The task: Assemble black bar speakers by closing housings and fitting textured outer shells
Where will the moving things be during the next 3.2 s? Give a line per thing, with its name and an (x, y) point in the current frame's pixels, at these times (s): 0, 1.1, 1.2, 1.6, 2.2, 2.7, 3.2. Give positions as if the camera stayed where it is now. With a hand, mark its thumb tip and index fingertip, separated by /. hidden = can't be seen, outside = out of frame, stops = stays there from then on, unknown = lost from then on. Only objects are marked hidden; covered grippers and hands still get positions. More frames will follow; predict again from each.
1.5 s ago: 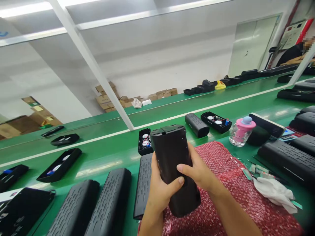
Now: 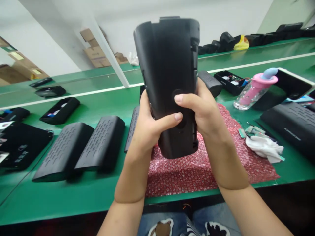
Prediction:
black bar speaker: (171, 88) (173, 104) (172, 104) (174, 101) (178, 100) stops
left hand: (186, 115)/(163, 83) (187, 133)/(157, 76) (185, 132)/(150, 76) (187, 132)/(151, 84) (191, 128)/(156, 86) stops
right hand: (172, 91)/(173, 79) (172, 103)/(183, 74) (173, 101)/(185, 73) (183, 89)/(189, 73) stops

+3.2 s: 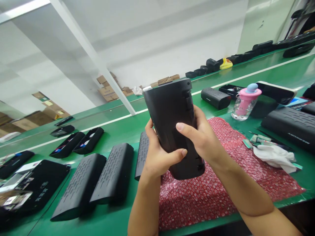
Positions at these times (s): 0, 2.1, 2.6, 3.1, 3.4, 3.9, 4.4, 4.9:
black bar speaker: (175, 128) hidden hidden (168, 131) (163, 131) (160, 132) (157, 134) (156, 133)

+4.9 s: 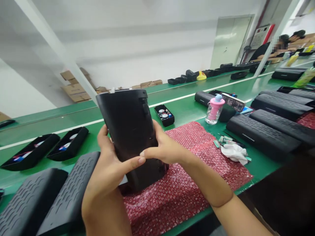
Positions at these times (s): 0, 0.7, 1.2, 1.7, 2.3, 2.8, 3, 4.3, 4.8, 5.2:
black bar speaker: (133, 139) (133, 139) (133, 139) (133, 139) (126, 143) (147, 136) (141, 137) (152, 111) (157, 112) (163, 119)
black bar speaker: (104, 180) (104, 180) (104, 180) (104, 180) (104, 180) (104, 180) (104, 180) (104, 180) (104, 180) (129, 163)
left hand: (146, 155)/(111, 122) (147, 155)/(114, 122) (146, 155)/(113, 122) (147, 155)/(113, 122) (145, 155)/(113, 122) (142, 139)/(137, 117) (163, 142)/(126, 122) (60, 140)/(57, 139) (121, 134)/(118, 135) (138, 151)/(120, 141)
right hand: (139, 155)/(142, 122) (139, 156)/(143, 122) (139, 156)/(142, 123) (139, 157)/(143, 122) (139, 154)/(142, 121) (159, 114)/(147, 120) (164, 120)/(149, 129) (153, 106)/(154, 109) (160, 114)/(162, 114) (153, 143)/(157, 150)

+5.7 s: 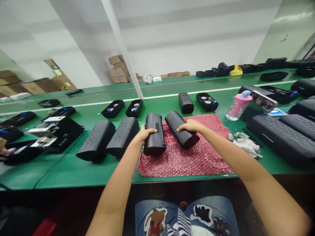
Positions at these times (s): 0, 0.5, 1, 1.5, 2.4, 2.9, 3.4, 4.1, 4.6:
black bar speaker: (154, 134) (158, 139) (157, 138) (158, 137) (158, 136) (158, 136) (158, 136) (158, 136) (163, 136)
black bar speaker: (181, 129) (177, 135) (177, 134) (177, 134) (177, 134) (177, 134) (177, 134) (178, 134) (183, 132)
left hand: (158, 130)/(146, 124) (160, 137)/(156, 131) (160, 137)/(154, 131) (160, 137)/(154, 132) (160, 137)/(154, 132) (160, 137)/(154, 132) (160, 136)/(155, 132) (160, 137)/(155, 132) (157, 133)/(154, 129)
right hand: (177, 131)/(183, 129) (175, 137)/(178, 127) (177, 133)/(178, 126) (176, 132)/(178, 126) (176, 132)/(178, 126) (176, 132)/(178, 126) (177, 132)/(178, 126) (177, 132)/(178, 126) (179, 136)/(178, 122)

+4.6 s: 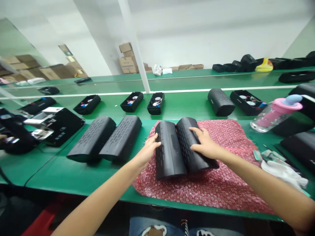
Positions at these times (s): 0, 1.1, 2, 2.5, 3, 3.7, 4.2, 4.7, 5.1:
black bar speaker: (169, 150) (211, 135) stops
black bar speaker: (196, 145) (237, 132) (244, 132) stops
black bar speaker: (92, 139) (92, 139) (95, 139) (100, 138) (158, 138) stops
black bar speaker: (121, 138) (121, 138) (121, 138) (137, 134) (182, 134) stops
left hand: (161, 141)/(159, 134) (218, 128)/(206, 123) (105, 137)/(88, 128) (107, 137)/(99, 131) (162, 134)/(158, 130) (158, 135)/(155, 131) stops
right hand: (190, 148)/(189, 128) (243, 129)/(239, 127) (126, 136)/(133, 140) (139, 127)/(136, 133) (175, 138)/(187, 125) (178, 133)/(179, 132) (178, 132)/(182, 129) stops

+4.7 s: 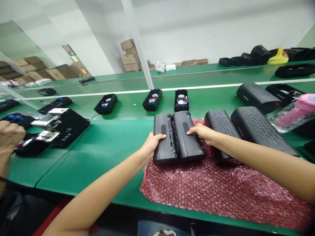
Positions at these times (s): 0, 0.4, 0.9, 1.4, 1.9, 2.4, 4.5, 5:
black bar speaker: (188, 136) (188, 136) (188, 136) (188, 136) (188, 136) (188, 136) (197, 135) (197, 135)
left hand: (165, 136)/(161, 132) (165, 136)/(160, 133) (165, 136)/(160, 133) (165, 136)/(160, 133) (165, 136)/(160, 133) (165, 136)/(160, 133) (169, 134)/(161, 130) (177, 134)/(162, 119)
right hand: (187, 133)/(191, 129) (187, 133)/(190, 129) (187, 133)/(191, 128) (187, 133)/(191, 129) (187, 133)/(190, 128) (186, 134)/(189, 129) (220, 131)/(222, 129) (229, 131)/(228, 132)

